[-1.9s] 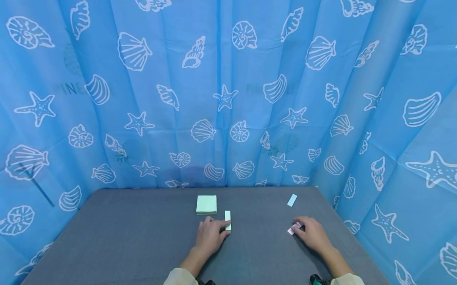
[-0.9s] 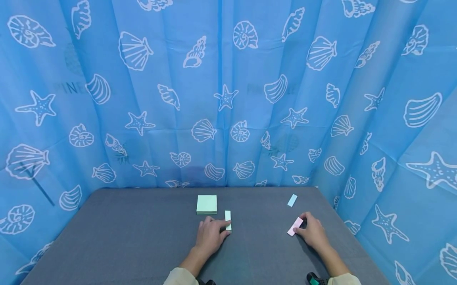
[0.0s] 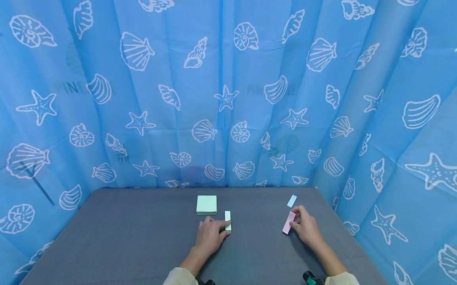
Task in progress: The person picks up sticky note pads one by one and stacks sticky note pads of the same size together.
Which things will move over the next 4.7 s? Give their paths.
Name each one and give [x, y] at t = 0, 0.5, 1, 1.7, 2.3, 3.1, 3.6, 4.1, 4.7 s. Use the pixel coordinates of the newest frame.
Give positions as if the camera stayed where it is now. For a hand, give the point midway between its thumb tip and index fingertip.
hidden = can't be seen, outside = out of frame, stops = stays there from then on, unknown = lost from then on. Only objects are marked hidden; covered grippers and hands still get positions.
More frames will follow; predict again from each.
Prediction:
narrow pink sticky note pad: [288, 222] [280, 215] [270, 212] [252, 210] [236, 208] [229, 209] [230, 210] [229, 210] [228, 215]
right hand: [296, 218] [288, 211] [277, 208] [260, 206] [245, 204] [236, 205] [236, 205] [236, 205] [234, 209]

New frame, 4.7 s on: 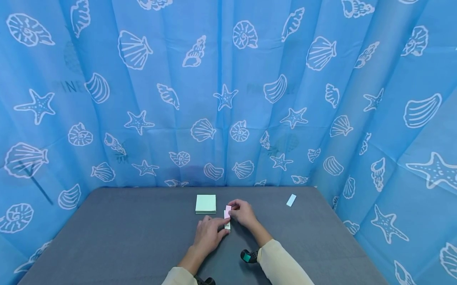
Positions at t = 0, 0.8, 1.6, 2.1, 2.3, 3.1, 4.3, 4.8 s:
narrow light blue sticky note pad: [291, 200] [291, 200] [291, 200] [291, 200] [291, 200] [292, 200] [271, 206] [265, 210]
right hand: [233, 209] [233, 210] [251, 202] [271, 204] [277, 206] [284, 206] [266, 213] [263, 216]

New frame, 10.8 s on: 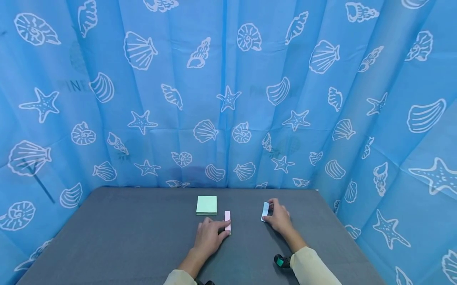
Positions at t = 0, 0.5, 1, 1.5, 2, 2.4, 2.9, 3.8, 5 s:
narrow light blue sticky note pad: [265, 211] [263, 212] [259, 211] [249, 209] [240, 209] [233, 209] [232, 210] [229, 216] [228, 220]
right hand: [270, 210] [270, 209] [265, 207] [255, 205] [246, 204] [240, 204] [238, 206] [234, 210] [233, 212]

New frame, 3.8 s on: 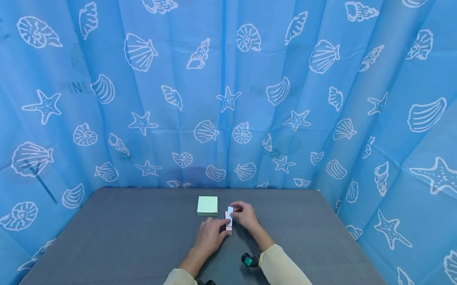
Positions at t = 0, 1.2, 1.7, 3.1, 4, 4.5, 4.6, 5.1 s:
left hand: [235, 226] [235, 227] [235, 226] [232, 231] [232, 233] [232, 238] stops
right hand: [235, 211] [234, 212] [234, 213] [237, 224] [238, 233] [237, 238] stops

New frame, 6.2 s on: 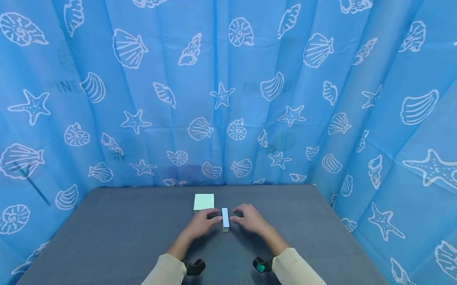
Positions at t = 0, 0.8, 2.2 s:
left hand: [224, 214] [227, 211] [227, 225]
right hand: [236, 216] [233, 215] [234, 236]

